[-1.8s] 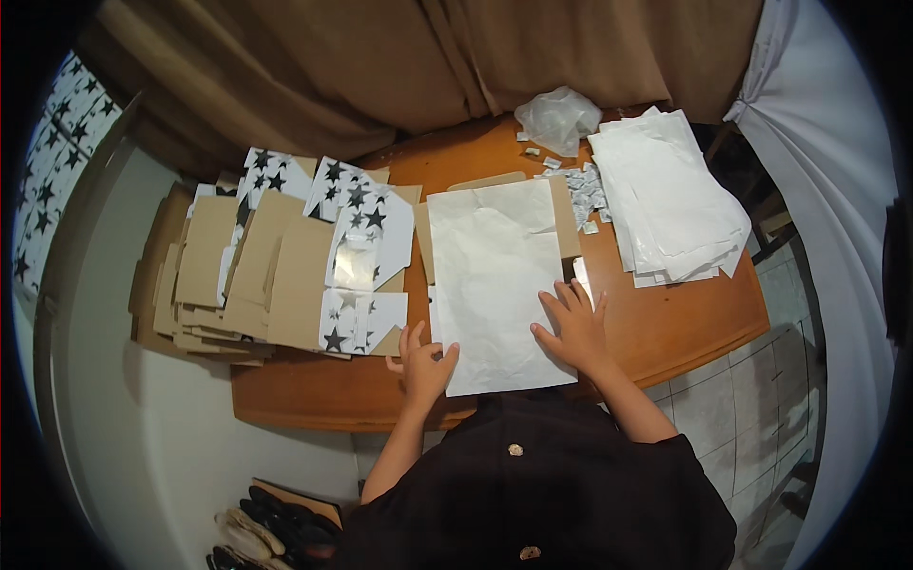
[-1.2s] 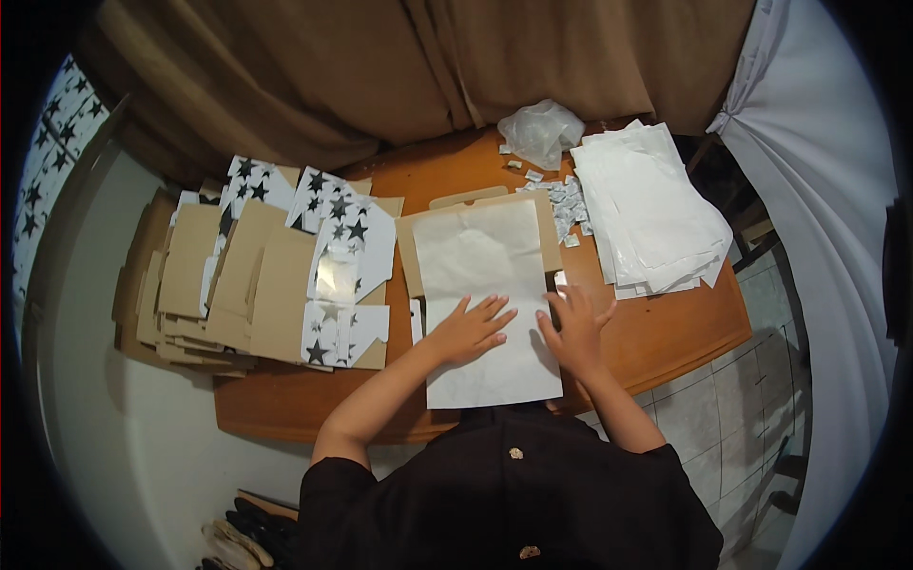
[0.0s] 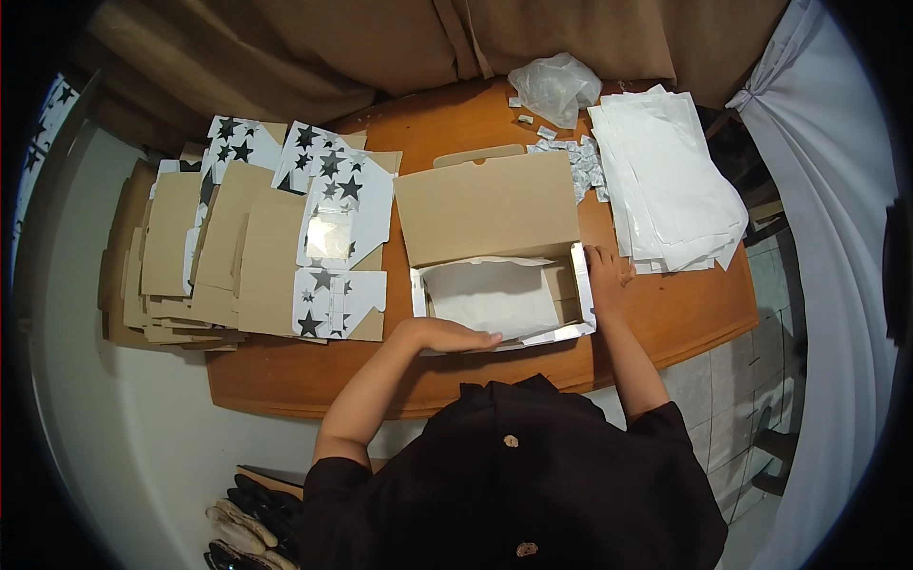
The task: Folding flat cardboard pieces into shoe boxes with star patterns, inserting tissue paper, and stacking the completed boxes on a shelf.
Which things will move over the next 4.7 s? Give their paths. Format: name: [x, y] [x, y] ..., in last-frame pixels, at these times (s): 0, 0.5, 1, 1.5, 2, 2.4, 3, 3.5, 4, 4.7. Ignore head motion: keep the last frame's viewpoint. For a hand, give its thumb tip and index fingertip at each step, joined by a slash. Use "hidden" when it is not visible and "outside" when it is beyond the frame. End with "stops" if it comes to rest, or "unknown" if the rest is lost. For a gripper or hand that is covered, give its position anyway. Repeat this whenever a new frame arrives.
white tissue paper sheet: [492, 299] [497, 299] [499, 297] [504, 303] [499, 306] [501, 311] [489, 316] [481, 314] [485, 308] [485, 308]
small silica gel packet: hidden hidden [620, 249] [555, 265] [550, 279] [554, 282] [510, 284] [508, 291] [502, 285] hidden
left hand: [496, 350]/[481, 337] [506, 317]/[473, 335] [498, 326]/[487, 318] [512, 315]/[519, 290] [493, 279]/[502, 251] [496, 317]/[494, 314] [493, 328]/[500, 322] [447, 296]/[453, 295] [446, 288]/[452, 270] [447, 311]/[444, 280]
right hand: [586, 262]/[590, 250] [585, 266]/[589, 254] [611, 252]/[621, 236] [552, 273]/[560, 253] [547, 290]/[543, 275] [554, 290]/[550, 275] [508, 297]/[503, 278] [512, 302]/[503, 290] [504, 297]/[499, 280] [517, 269]/[520, 236]

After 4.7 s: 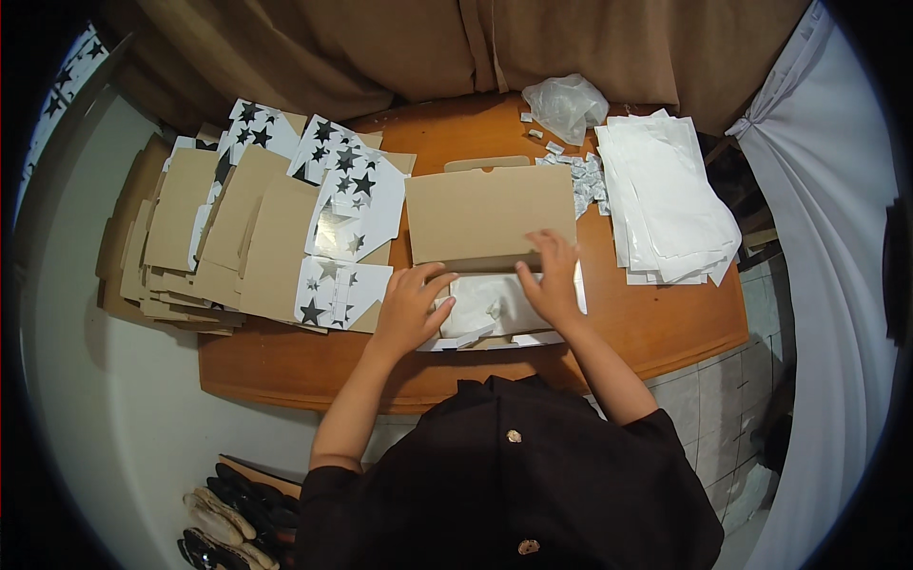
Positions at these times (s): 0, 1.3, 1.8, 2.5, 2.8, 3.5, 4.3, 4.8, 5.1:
star-patterned shoe box: [495, 266] [503, 259] [502, 260] [504, 263] [502, 267] [502, 263] [501, 257] [500, 260] [476, 277]
left hand: [452, 306]/[451, 275] [490, 324]/[496, 316] [479, 324]/[484, 312] [464, 307]/[458, 290] [460, 310]/[457, 296] [460, 308]/[459, 292] [461, 304]/[459, 290] [445, 312]/[433, 292] [447, 324]/[414, 309]
right hand: [520, 270]/[525, 239] [544, 293]/[580, 256] [542, 306]/[559, 283] [544, 312]/[561, 287] [547, 309]/[559, 288] [511, 317]/[502, 307] [514, 300]/[515, 282] [587, 297]/[591, 278] [564, 336]/[560, 324]

